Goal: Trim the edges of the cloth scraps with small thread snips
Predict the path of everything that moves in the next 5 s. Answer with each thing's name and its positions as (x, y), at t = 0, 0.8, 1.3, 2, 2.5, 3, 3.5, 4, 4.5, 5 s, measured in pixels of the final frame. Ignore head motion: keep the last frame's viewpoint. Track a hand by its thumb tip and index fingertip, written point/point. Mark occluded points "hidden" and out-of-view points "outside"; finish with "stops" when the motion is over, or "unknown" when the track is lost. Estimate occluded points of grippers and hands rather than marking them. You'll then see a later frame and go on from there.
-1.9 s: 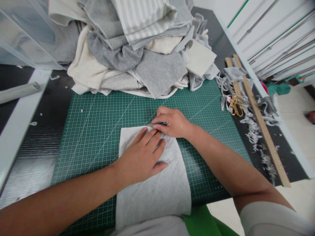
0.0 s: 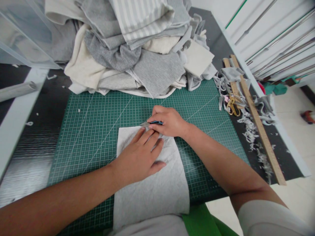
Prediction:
small blue thread snips: (154, 123) (160, 119) (157, 121) (156, 123) (156, 123) stops
right hand: (149, 126)/(148, 124) (155, 124)/(153, 120) (154, 126)/(153, 122) (153, 125)/(151, 124) stops

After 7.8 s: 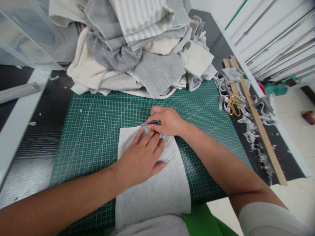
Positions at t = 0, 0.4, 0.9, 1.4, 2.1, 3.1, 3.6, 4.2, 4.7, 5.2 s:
small blue thread snips: (152, 123) (152, 123) (151, 123) (151, 122) (152, 122) (156, 106) (154, 109) (155, 107) (165, 111) (164, 111)
long light grey cloth scrap: (152, 182) (152, 182) (152, 182) (152, 182) (152, 182) (152, 181) (153, 179) (149, 171) (142, 162) (144, 160)
left hand: (165, 162)/(164, 142) (166, 163)/(164, 142) (165, 162)/(164, 141) (165, 163)/(164, 142) (165, 162)/(164, 141) (165, 161)/(163, 141) (166, 185)/(177, 162) (165, 161)/(170, 140) (141, 127)/(144, 112) (156, 165)/(161, 140)
right hand: (149, 126)/(147, 124) (149, 125)/(147, 126) (148, 126)/(146, 124) (149, 126)/(147, 124) (149, 125)/(147, 124) (158, 108)/(156, 107) (154, 113)/(153, 110) (155, 109)/(154, 108) (158, 115)/(161, 106) (157, 115)/(159, 107)

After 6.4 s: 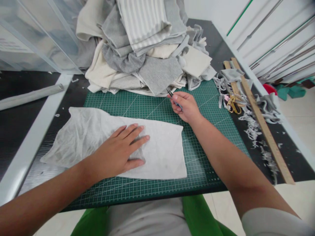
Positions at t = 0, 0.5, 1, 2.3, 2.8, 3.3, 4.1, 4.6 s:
small blue thread snips: (174, 100) (174, 98) (173, 98) (169, 97) (167, 96) (166, 98) (165, 98) (163, 101)
long light grey cloth scrap: (121, 146) (113, 146) hidden (139, 153) (140, 153) (142, 152) (145, 153) (146, 153)
left hand: (141, 160)/(148, 139) (112, 150)/(127, 131) unknown
right hand: (171, 96)/(170, 98) (173, 95)/(171, 98) (171, 95)/(170, 98) (168, 98)/(168, 99) (167, 98)/(167, 99) (166, 100)/(166, 100) (166, 101)/(166, 101) (163, 104)/(163, 103)

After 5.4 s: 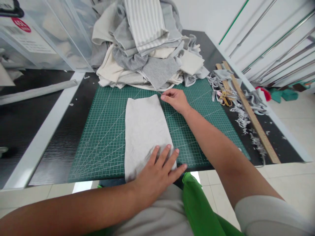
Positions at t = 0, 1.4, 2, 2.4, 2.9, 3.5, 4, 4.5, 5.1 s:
small blue thread snips: (161, 94) (158, 96) (157, 102) stops
left hand: (175, 177)/(186, 166) (159, 128)/(164, 113) (157, 125)/(161, 114) (155, 122)/(158, 115) stops
right hand: (160, 97)/(162, 97) (153, 100)/(154, 96) (154, 103)/(153, 101) stops

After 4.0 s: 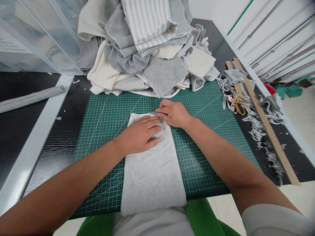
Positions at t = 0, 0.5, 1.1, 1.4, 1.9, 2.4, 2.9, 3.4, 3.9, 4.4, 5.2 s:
right hand: (157, 114)/(155, 113) (158, 115)/(155, 112) (156, 114)/(154, 113) (156, 114)/(154, 112) (156, 113)/(154, 112) (151, 115)/(149, 111) (154, 115)/(153, 113) stops

